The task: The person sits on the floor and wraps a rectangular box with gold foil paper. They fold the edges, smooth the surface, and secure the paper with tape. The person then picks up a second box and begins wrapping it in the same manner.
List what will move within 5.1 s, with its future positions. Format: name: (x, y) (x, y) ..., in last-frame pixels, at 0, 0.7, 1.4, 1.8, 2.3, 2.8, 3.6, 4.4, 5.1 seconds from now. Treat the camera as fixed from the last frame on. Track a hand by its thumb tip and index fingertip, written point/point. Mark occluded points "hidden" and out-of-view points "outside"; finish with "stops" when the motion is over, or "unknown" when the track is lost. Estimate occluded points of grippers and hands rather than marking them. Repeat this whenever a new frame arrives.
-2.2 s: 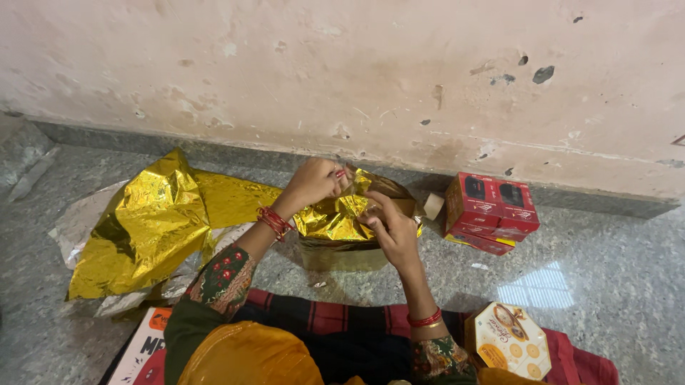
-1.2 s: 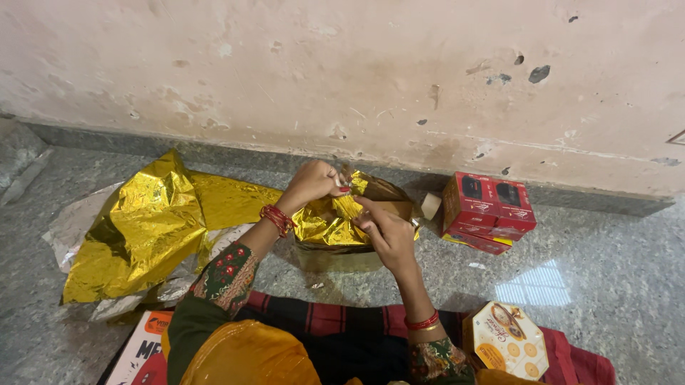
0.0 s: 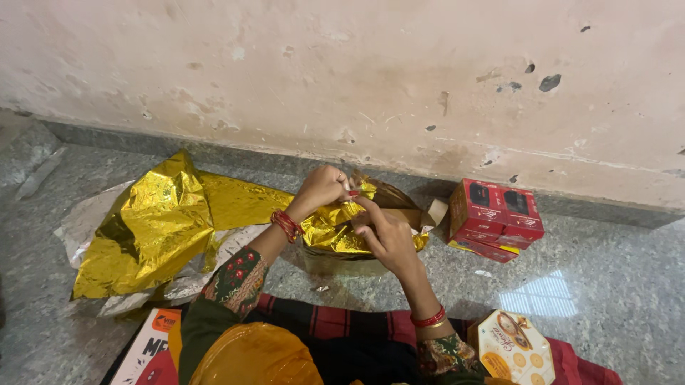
left hand: (347, 195)/(345, 198) (337, 185)/(338, 185) (285, 158)/(306, 176) (359, 232)/(353, 192) (371, 259)/(351, 206) (370, 251)/(350, 205) (371, 251)/(352, 208) (369, 253)/(350, 208) (365, 264)/(351, 207)
right hand: (355, 225)/(357, 196) (355, 224)/(358, 195) (358, 223)/(362, 195) (364, 212)/(367, 190) (387, 191)/(381, 170) (409, 208)/(396, 185) (422, 183)/(394, 157) (379, 210)/(354, 183) (379, 207)/(358, 177)

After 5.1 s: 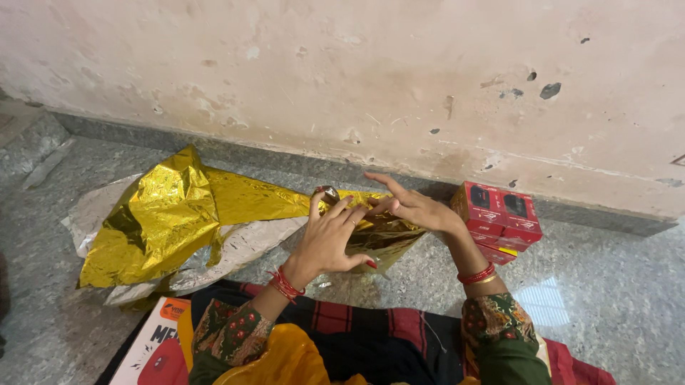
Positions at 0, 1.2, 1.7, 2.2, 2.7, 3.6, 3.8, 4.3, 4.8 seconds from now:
left hand: (373, 262)/(361, 206) (372, 264)/(362, 215) (373, 266)/(362, 216) (370, 266)/(360, 218) (365, 259)/(351, 217) (306, 228)/(303, 211) (310, 214)/(307, 179) (295, 192)/(328, 181) (277, 170)/(302, 168)
right hand: (391, 206)/(369, 177) (479, 187)/(445, 169) (479, 175)/(444, 166) (433, 209)/(422, 174) (377, 219)/(372, 176) (371, 217)/(366, 174) (372, 219)/(366, 174) (367, 222)/(366, 175) (372, 219)/(370, 174)

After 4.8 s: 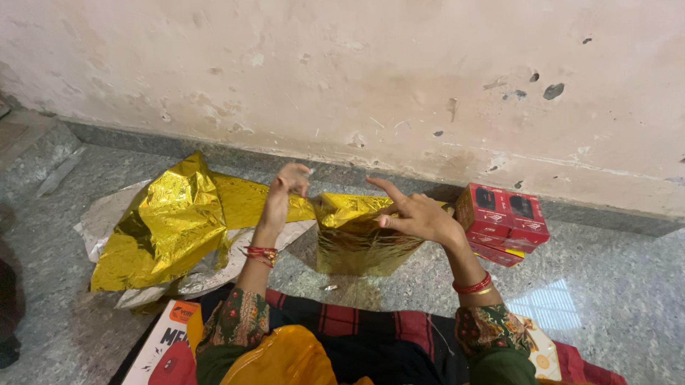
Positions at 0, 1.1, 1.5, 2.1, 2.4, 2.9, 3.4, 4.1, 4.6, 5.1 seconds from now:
left hand: (283, 175)/(307, 173) (299, 190)/(323, 191) (312, 174)/(323, 187) (359, 184)/(355, 184) (365, 183)/(361, 178) (363, 185)/(360, 184) (364, 188)/(354, 197) (364, 190)/(357, 195) (363, 192)/(359, 194) (366, 195)/(367, 195)
right hand: (377, 222)/(374, 178) (376, 222)/(372, 177) (375, 225)/(372, 178) (378, 226)/(374, 180) (380, 219)/(377, 177) (508, 215)/(482, 186) (473, 191)/(456, 180) (406, 174)/(401, 169) (412, 165)/(404, 161) (403, 179)/(386, 176)

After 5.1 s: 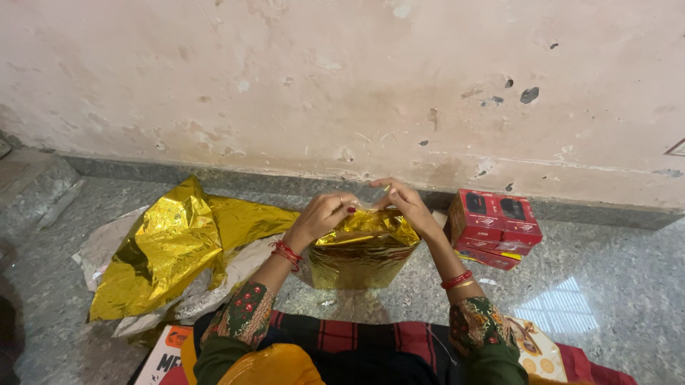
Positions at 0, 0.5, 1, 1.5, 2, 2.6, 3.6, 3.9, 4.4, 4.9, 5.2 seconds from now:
strip of clear tape: (366, 204) (367, 219) (373, 218) (374, 220) (375, 221) (374, 221) (374, 218) hidden hidden hidden (382, 225)
left hand: (355, 207)/(357, 207) (360, 219)/(362, 223) (358, 221)/(360, 226) (360, 220)/(361, 223) (361, 221)/(362, 224) (360, 218)/(361, 221) (359, 218)/(361, 220) (368, 229)/(384, 209) (377, 248)/(398, 227) (374, 241)/(393, 230) (368, 220)/(365, 220)
right hand: (390, 190)/(374, 187) (390, 198)/(373, 188) (472, 197)/(446, 184) (448, 238)/(437, 217) (406, 241)/(414, 217) (398, 271)/(414, 210) (438, 233)/(417, 203) (426, 234)/(412, 204) (431, 242)/(408, 204) (444, 232)/(426, 209) (431, 232)/(414, 212)

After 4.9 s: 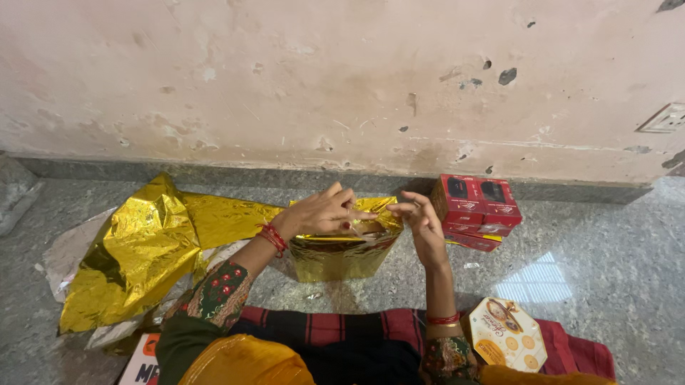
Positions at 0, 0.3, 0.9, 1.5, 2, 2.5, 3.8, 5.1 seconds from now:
left hand: (355, 230)/(374, 217) (347, 209)/(345, 209) (341, 210)/(361, 209) (346, 207)/(352, 208) (342, 210)/(349, 210) (349, 208)/(343, 209) (351, 208)/(342, 210) (341, 201)/(369, 190)
right hand: (424, 218)/(405, 194) (411, 218)/(394, 199) (421, 228)/(406, 198) (380, 237)/(382, 203) (384, 216)/(393, 184) (393, 207)/(388, 205) (404, 224)/(393, 200) (364, 232)/(372, 198)

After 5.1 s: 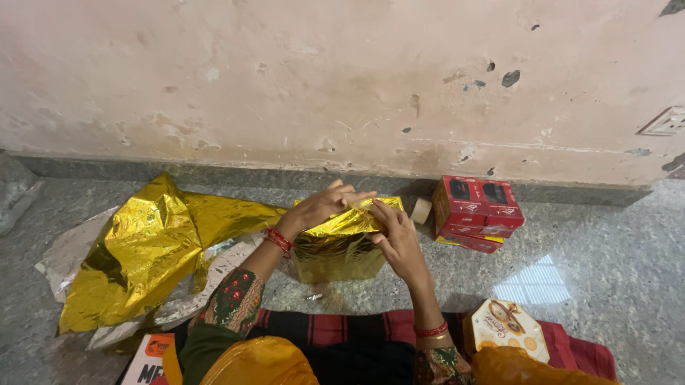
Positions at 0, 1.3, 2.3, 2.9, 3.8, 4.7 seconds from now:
left hand: (346, 202)/(373, 191) (286, 245)/(309, 215) (308, 260)/(319, 224) (310, 256)/(319, 222) stops
right hand: (369, 233)/(376, 199) (363, 232)/(369, 197) (364, 231)/(369, 198) (366, 235)/(362, 206) (375, 198)/(371, 183) (333, 203)/(341, 172)

